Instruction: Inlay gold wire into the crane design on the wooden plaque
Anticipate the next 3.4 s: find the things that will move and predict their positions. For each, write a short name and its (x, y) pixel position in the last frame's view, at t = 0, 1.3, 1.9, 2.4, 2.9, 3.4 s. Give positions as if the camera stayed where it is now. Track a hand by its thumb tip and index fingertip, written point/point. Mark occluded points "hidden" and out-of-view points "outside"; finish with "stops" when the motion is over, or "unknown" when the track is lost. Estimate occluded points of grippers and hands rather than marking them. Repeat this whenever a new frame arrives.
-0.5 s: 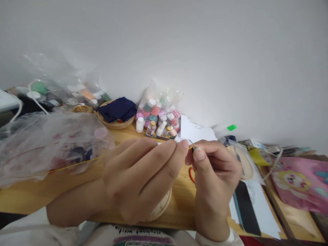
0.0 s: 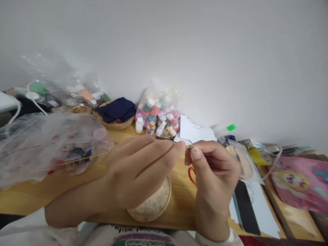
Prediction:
thin gold wire: (92, 156) (101, 143) (95, 148) (96, 144) (98, 141) (92, 147)
black tweezers: (190, 148) (188, 147) (189, 147) (189, 154) (188, 153) (189, 158)
left hand: (174, 157)/(184, 150) (173, 142)/(182, 152) (172, 152)/(182, 149) (179, 146)/(183, 158) (183, 153)/(183, 158) (175, 166)/(185, 174)
right hand: (189, 149)/(187, 156) (187, 147)/(186, 156) (189, 148)/(188, 155) (190, 149)/(188, 162) (192, 149)/(188, 162) (190, 158)/(185, 158)

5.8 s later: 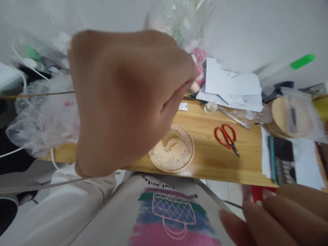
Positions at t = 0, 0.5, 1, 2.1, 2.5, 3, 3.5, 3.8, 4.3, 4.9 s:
thin gold wire: (46, 94) (47, 68) (144, 94) hidden hidden hidden hidden hidden hidden hidden
black tweezers: hidden (230, 138) (233, 138) (212, 162) (211, 178) (218, 186) (223, 191) (226, 195) (227, 196) (196, 152)
left hand: (177, 87)/(168, 94) (183, 107)/(178, 119) (212, 131)/(202, 136) (201, 150)/(193, 154) (207, 179)/(194, 169) (211, 182)/(201, 175) (219, 190)/(210, 181) (220, 192)/(209, 182) (218, 190)/(217, 189) (186, 144)/(186, 145)

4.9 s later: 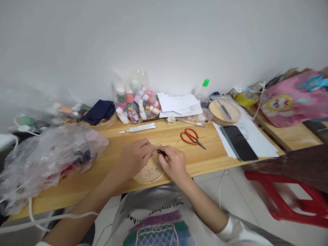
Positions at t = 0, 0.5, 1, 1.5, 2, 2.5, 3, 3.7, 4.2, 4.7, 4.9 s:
black tweezers: (162, 153) (158, 152) (160, 149) (171, 151) (172, 143) (163, 125) (165, 130) (157, 138) (159, 130) (165, 128) (164, 127)
round wooden plaque with crane design: (150, 164) (150, 164) (150, 164) (151, 162) (159, 158) stops
left hand: (150, 148)/(154, 151) (148, 146)/(148, 154) (145, 143)/(145, 150) (141, 141)/(143, 146) (145, 143)/(144, 150) (143, 143)/(146, 150) (144, 143)/(147, 147) (145, 143)/(148, 146) (144, 144)/(146, 148) stops
right hand: (162, 152)/(155, 151) (158, 152)/(154, 153) (159, 147)/(155, 146) (166, 150)/(164, 146) (167, 143)/(163, 141) (162, 127)/(158, 120) (163, 121)/(156, 122) (160, 135)/(152, 131) (154, 132)/(155, 124) (156, 128)/(156, 125) (157, 128)/(155, 125)

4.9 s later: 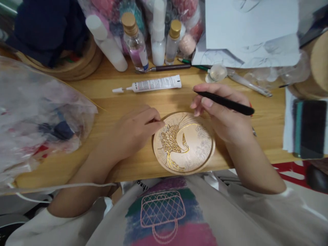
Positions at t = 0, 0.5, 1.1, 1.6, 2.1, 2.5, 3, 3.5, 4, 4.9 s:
thin gold wire: (100, 107) (99, 104) (98, 103) (99, 103) (99, 103) (96, 99) (90, 86) (94, 83) stops
black tweezers: (224, 102) (225, 102) (224, 103) (224, 102) (224, 102) (220, 108) (208, 111) (204, 112) (201, 132) (192, 130)
left hand: (160, 124)/(162, 128) (160, 125)/(162, 128) (161, 124)/(160, 129) (163, 125)/(161, 128) (163, 122)/(159, 129) (163, 123)/(158, 129) (164, 124)/(158, 127) (166, 124)/(159, 126) (167, 122)/(160, 127) (167, 121)/(160, 126)
right hand: (200, 100)/(196, 88) (199, 99)/(195, 90) (198, 101)/(195, 90) (197, 100)/(195, 91) (199, 100)/(194, 91) (197, 103)/(191, 97) (189, 107)/(183, 99) (190, 106)/(179, 100) (182, 131)/(179, 124) (175, 128)/(173, 130)

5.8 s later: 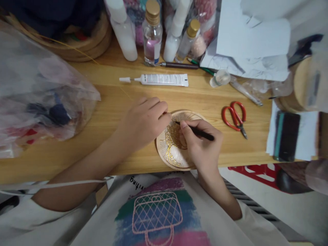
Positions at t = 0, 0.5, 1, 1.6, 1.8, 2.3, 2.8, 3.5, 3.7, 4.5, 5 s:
thin gold wire: (108, 74) (108, 94) (115, 94) (117, 93) (119, 93) (121, 92) stops
black tweezers: (196, 131) (197, 133) (196, 133) (200, 134) (204, 133) (206, 134) (205, 133) (206, 134) (206, 133) (219, 129) (219, 130)
left hand: (167, 115)/(161, 121) (167, 118)/(163, 125) (170, 123)/(169, 126) (170, 117)/(167, 123) (171, 117)/(168, 123) (170, 118)/(168, 123) (170, 117)/(169, 123) (171, 118)/(167, 124) (172, 118)/(167, 124) (169, 118)/(165, 125) (169, 118)/(165, 125)
right hand: (181, 123)/(179, 126) (183, 122)/(180, 126) (184, 122)/(181, 125) (186, 123)/(184, 126) (190, 125)/(189, 126) (190, 126)/(191, 126) (190, 125)/(191, 126) (190, 125)/(191, 126) (191, 125)/(191, 127) (207, 117)/(206, 121) (206, 117)/(206, 120)

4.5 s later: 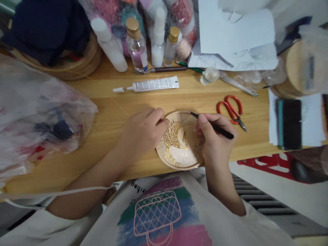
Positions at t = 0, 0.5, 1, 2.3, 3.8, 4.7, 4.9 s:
black tweezers: (213, 126) (212, 126) (195, 129) (209, 127) (190, 131) stops
right hand: (199, 115)/(199, 119) (198, 116)/(199, 118) (180, 125)/(180, 125) (191, 118)/(185, 111) (183, 130)/(172, 121) stops

